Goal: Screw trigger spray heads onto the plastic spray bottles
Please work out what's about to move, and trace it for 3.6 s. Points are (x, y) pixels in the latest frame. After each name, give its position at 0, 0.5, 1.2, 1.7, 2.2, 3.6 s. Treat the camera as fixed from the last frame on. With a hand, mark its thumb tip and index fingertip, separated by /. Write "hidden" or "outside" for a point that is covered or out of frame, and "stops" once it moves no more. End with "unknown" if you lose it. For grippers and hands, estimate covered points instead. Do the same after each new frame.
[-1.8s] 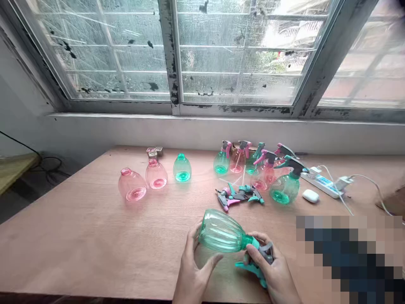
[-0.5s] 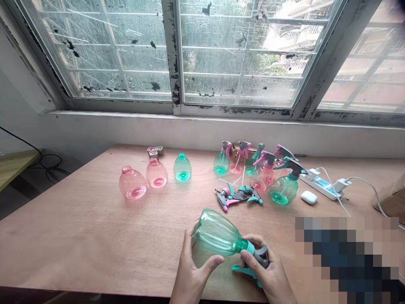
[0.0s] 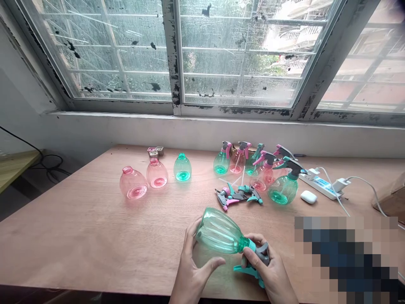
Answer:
teal and gray spray head: (259, 258) (260, 259) (256, 265) stops
left hand: (221, 254)/(202, 221) (218, 253)/(204, 221) (217, 254)/(200, 225) (221, 257)/(202, 222) (215, 250)/(204, 220) (224, 263)/(203, 222)
right hand: (246, 247)/(242, 241) (249, 247)/(244, 243) (245, 252)/(240, 250) (247, 248)/(242, 248) stops

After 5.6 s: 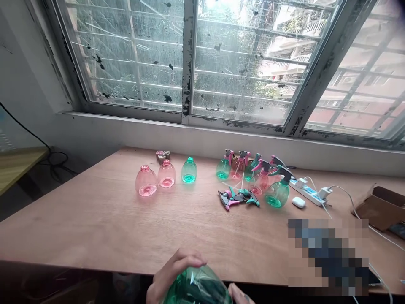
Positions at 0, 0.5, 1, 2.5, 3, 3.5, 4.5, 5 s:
green plastic bottle: hidden (208, 262) (282, 239) (275, 206) stops
teal and gray spray head: hidden (257, 263) (319, 238) (282, 190) (287, 191) stops
pink plastic bottle: (166, 174) (166, 174) (166, 174) (168, 192) (208, 225) (208, 222) (222, 225) (227, 227)
pink and gray spray head: (227, 200) (227, 200) (227, 200) (227, 200) (225, 202) (223, 205) (307, 245) (293, 245)

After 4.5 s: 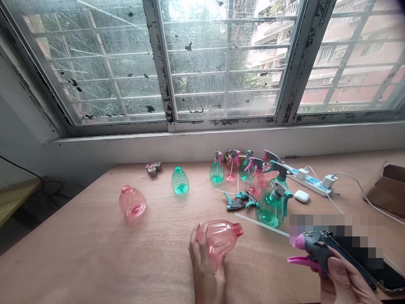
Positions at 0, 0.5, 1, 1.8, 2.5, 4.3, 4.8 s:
pink plastic bottle: (218, 238) (224, 240) (231, 244) (228, 239) (237, 240) (214, 285) (215, 296)
pink and gray spray head: (315, 250) (298, 253) (281, 257) (268, 267) (277, 273) outside outside
left hand: (214, 248)/(207, 227) (215, 253)/(213, 228) (220, 257)/(223, 232) (225, 255)/(210, 228) (230, 257)/(218, 234) (198, 269)/(196, 243) outside/(202, 265)

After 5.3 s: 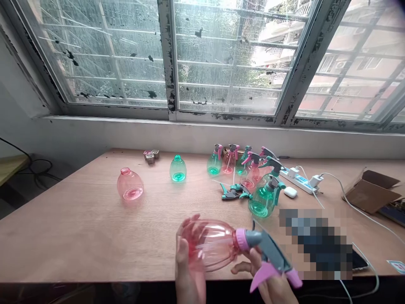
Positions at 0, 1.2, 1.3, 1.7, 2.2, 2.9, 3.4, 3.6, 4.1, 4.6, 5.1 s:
pink plastic bottle: (212, 245) (283, 225) (281, 222) stops
pink and gray spray head: (266, 253) (302, 210) (302, 206) stops
pink plastic bottle: (130, 184) (130, 184) (130, 184) (142, 184) (181, 229) (175, 228) (184, 226) (189, 228) (199, 226) (210, 220) (209, 223)
teal and gray spray head: (230, 193) (230, 193) (230, 193) (228, 194) (219, 231) (231, 232) (244, 243) (251, 248) (235, 240) (243, 239) (242, 240)
left hand: (184, 236)/(193, 220) (162, 212)/(156, 195) (142, 182)/(116, 168) (153, 181)/(139, 167) (193, 230)/(171, 212) (187, 231)/(165, 212) (186, 233)/(174, 213) (187, 235)/(185, 215) (191, 225)/(175, 211) (203, 231)/(190, 215) (206, 232)/(190, 215)
right hand: (258, 254)/(236, 246) (273, 227)/(319, 224) (257, 235)/(277, 219) (220, 203)/(224, 188) (216, 237)/(217, 223) (233, 230)/(239, 215) unknown

